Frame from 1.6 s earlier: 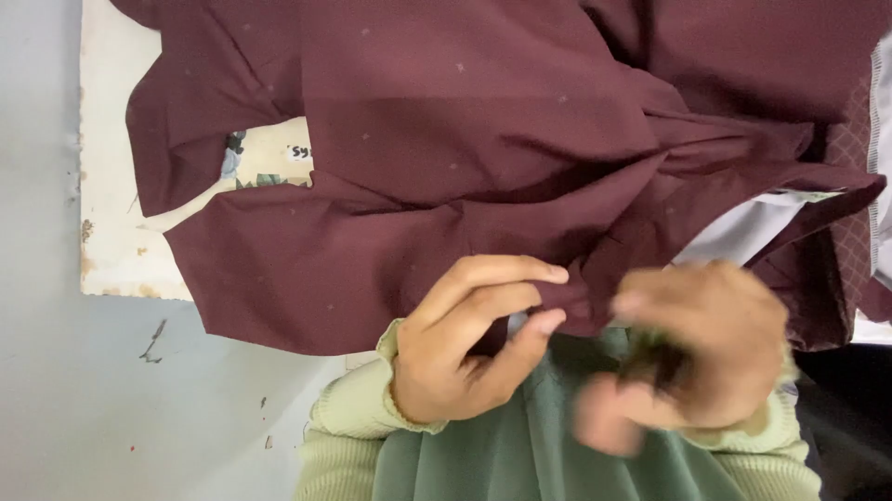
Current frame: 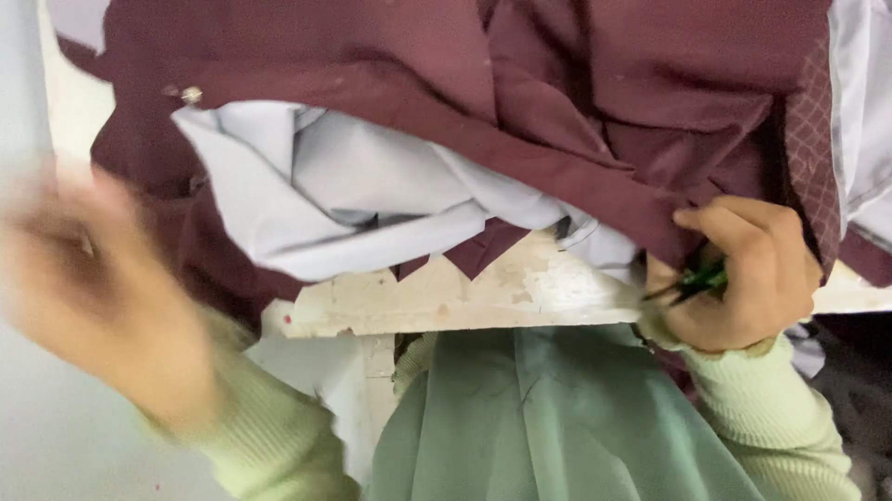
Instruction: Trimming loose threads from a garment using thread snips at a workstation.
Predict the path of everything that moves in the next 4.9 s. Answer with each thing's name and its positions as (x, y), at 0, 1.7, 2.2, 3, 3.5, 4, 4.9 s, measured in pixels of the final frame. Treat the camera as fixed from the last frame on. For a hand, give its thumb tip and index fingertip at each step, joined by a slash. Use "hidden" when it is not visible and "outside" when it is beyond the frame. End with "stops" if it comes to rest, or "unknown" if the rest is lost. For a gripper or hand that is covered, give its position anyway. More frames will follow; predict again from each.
green and black thread snips: (694, 281) hidden hidden (623, 107) (821, 311) (767, 258) (694, 308)
maroon and light grey garment: (502, 153) (535, 216) (447, 87) (557, 98) (617, 133) (629, 199) (604, 167)
right hand: (667, 242)/(688, 213) (697, 154)/outside unknown

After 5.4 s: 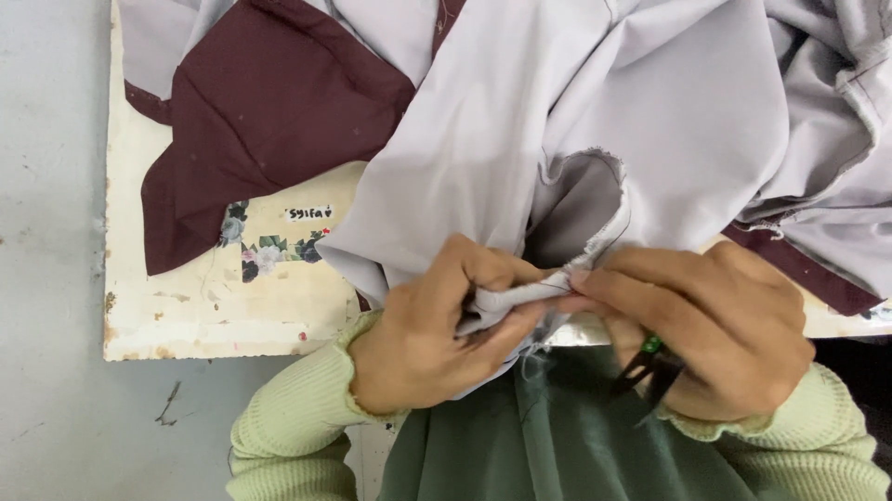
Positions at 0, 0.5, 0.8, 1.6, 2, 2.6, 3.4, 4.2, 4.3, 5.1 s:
green and black thread snips: (652, 362) (720, 306) (666, 282) (661, 283) (663, 282) (659, 317) (655, 361) (600, 414) (628, 383) (616, 293)
maroon and light grey garment: (557, 167) (539, 170) (540, 170) (545, 170) (547, 169) (561, 170) (547, 172) (537, 185) (537, 187) (540, 177)
left hand: (540, 316)/(506, 289) (527, 310)/(455, 270) (536, 308)/(462, 273) (543, 309)/(497, 279) (543, 305)/(492, 276) (560, 315)/(496, 280) (482, 344)/(499, 352) (479, 349)/(515, 363) (478, 346)/(510, 364) (528, 353)/(510, 351)
right hand: (583, 304)/(585, 283) (692, 315)/(694, 254) (635, 307)/(628, 269) (624, 300)/(607, 277) (626, 294)/(611, 276) (629, 382)/(624, 359) (603, 314)/(608, 293) (561, 348)/(559, 329) (567, 354)/(568, 333) (589, 308)/(567, 281)

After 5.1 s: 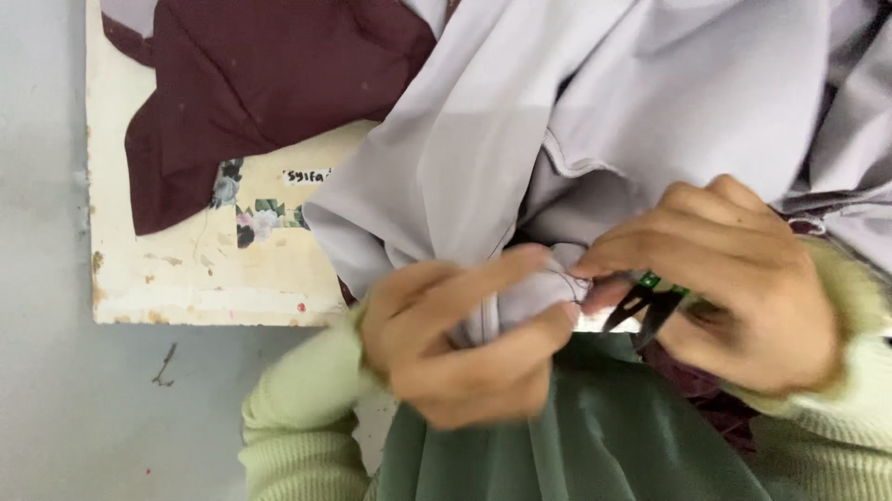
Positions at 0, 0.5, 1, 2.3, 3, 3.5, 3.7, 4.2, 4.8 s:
green and black thread snips: (649, 298) (743, 387) (665, 394) (660, 324) (673, 318) outside outside hidden hidden
maroon and light grey garment: (571, 160) (550, 155) (558, 160) (551, 164) (551, 167) (545, 153) (570, 158) (570, 2) (570, 173)
left hand: (548, 362)/(527, 359) (531, 320)/(520, 324) (545, 319)/(526, 327) (551, 330)/(533, 332) (555, 332)/(544, 325) (84, 229)/(63, 187) (41, 382)/(12, 171) unknown
right hand: (618, 313)/(593, 279) (685, 294)/(672, 300) (597, 313)/(595, 301) (616, 335)/(626, 322) (631, 341)/(641, 312) (784, 183)/outside (883, 96)/outside outside outside

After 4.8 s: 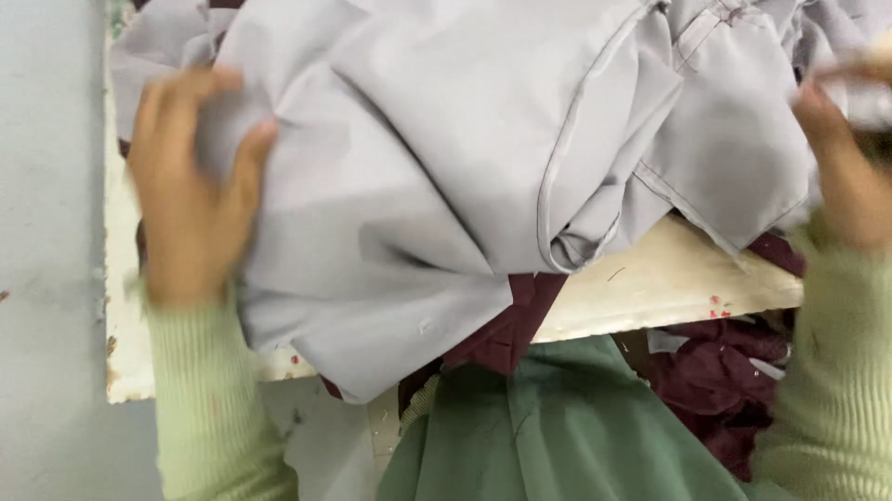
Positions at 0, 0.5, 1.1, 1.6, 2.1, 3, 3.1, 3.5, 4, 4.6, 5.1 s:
green and black thread snips: hidden (673, 277) (706, 233) (637, 247) (748, 338) (633, 240) (649, 238) (733, 286) (726, 269) (684, 270) (668, 235)
maroon and light grey garment: (474, 167) (481, 145) (495, 134) (476, 141) (464, 136) (471, 133) (467, 133) (470, 129) (475, 123) (469, 130) (465, 127)
left hand: (270, 118)/(236, 84) (598, 270)/(572, 234) (550, 237)/(545, 234) (561, 260)/(553, 264) (540, 246)/(524, 253) (547, 244)/(531, 252) (550, 250)/(525, 259) (533, 248)/(512, 262) (530, 248)/(510, 262) (565, 257)/(538, 278) (520, 242)/(503, 260)
right hand: (798, 80)/(821, 72) (643, 244)/(612, 242) (694, 237)/(705, 204) (645, 245)/(638, 232) (651, 295)/(675, 277) (634, 260)/(634, 214) (664, 235)/(656, 213) (715, 321)/(669, 237) (651, 246)/(655, 238) (600, 245)/(612, 241) (667, 242)/(657, 211)

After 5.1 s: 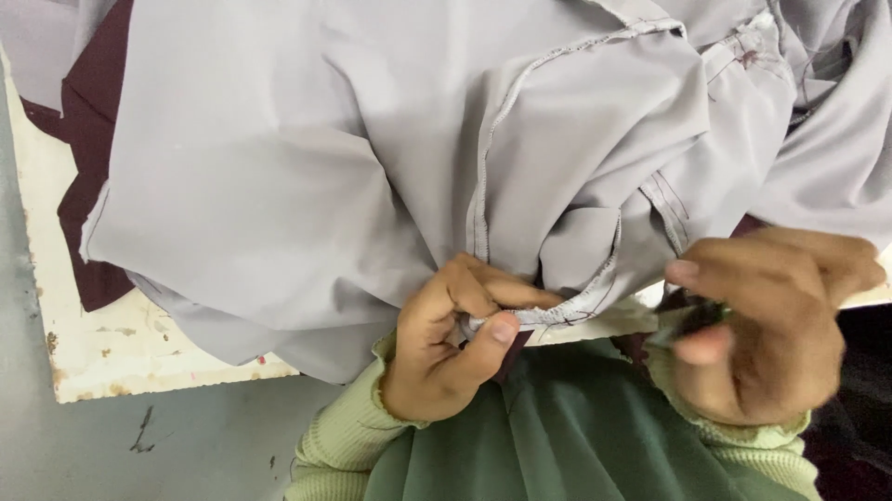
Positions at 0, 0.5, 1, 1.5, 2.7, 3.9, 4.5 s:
green and black thread snips: (690, 315) (697, 310) (688, 334) hidden (710, 329) hidden (684, 296)
maroon and light grey garment: (446, 160) (446, 161) (448, 166) (444, 170) (422, 183) (429, 174) (418, 204)
left hand: (511, 315)/(488, 331) (519, 318)/(489, 333) (530, 323)/(496, 334) (550, 355)/(508, 331) (480, 336)/(492, 353) (469, 334)/(463, 353) (393, 322)/(379, 328)
right hand: (691, 333)/(677, 273) (686, 323)/(675, 276) (664, 344)/(678, 297) (604, 350)/(590, 299) (598, 332)/(612, 282) (554, 329)/(562, 262) (606, 281)/(621, 250)

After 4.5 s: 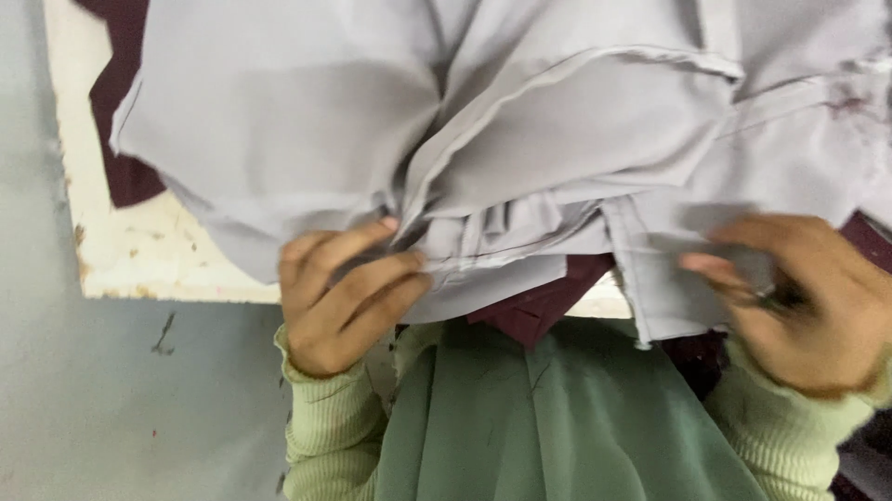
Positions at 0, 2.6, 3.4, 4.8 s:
green and black thread snips: (780, 296) hidden (725, 358) (664, 277)
maroon and light grey garment: (488, 146) (503, 175) (478, 172) (461, 168)
left hand: (442, 275)/(428, 279) (554, 362)/(576, 320) (555, 239)/(571, 229) (610, 280)/(632, 261)
right hand: (684, 266)/(710, 233) (706, 339)/(720, 301) (678, 361)/(669, 298) (648, 267)/(657, 262)

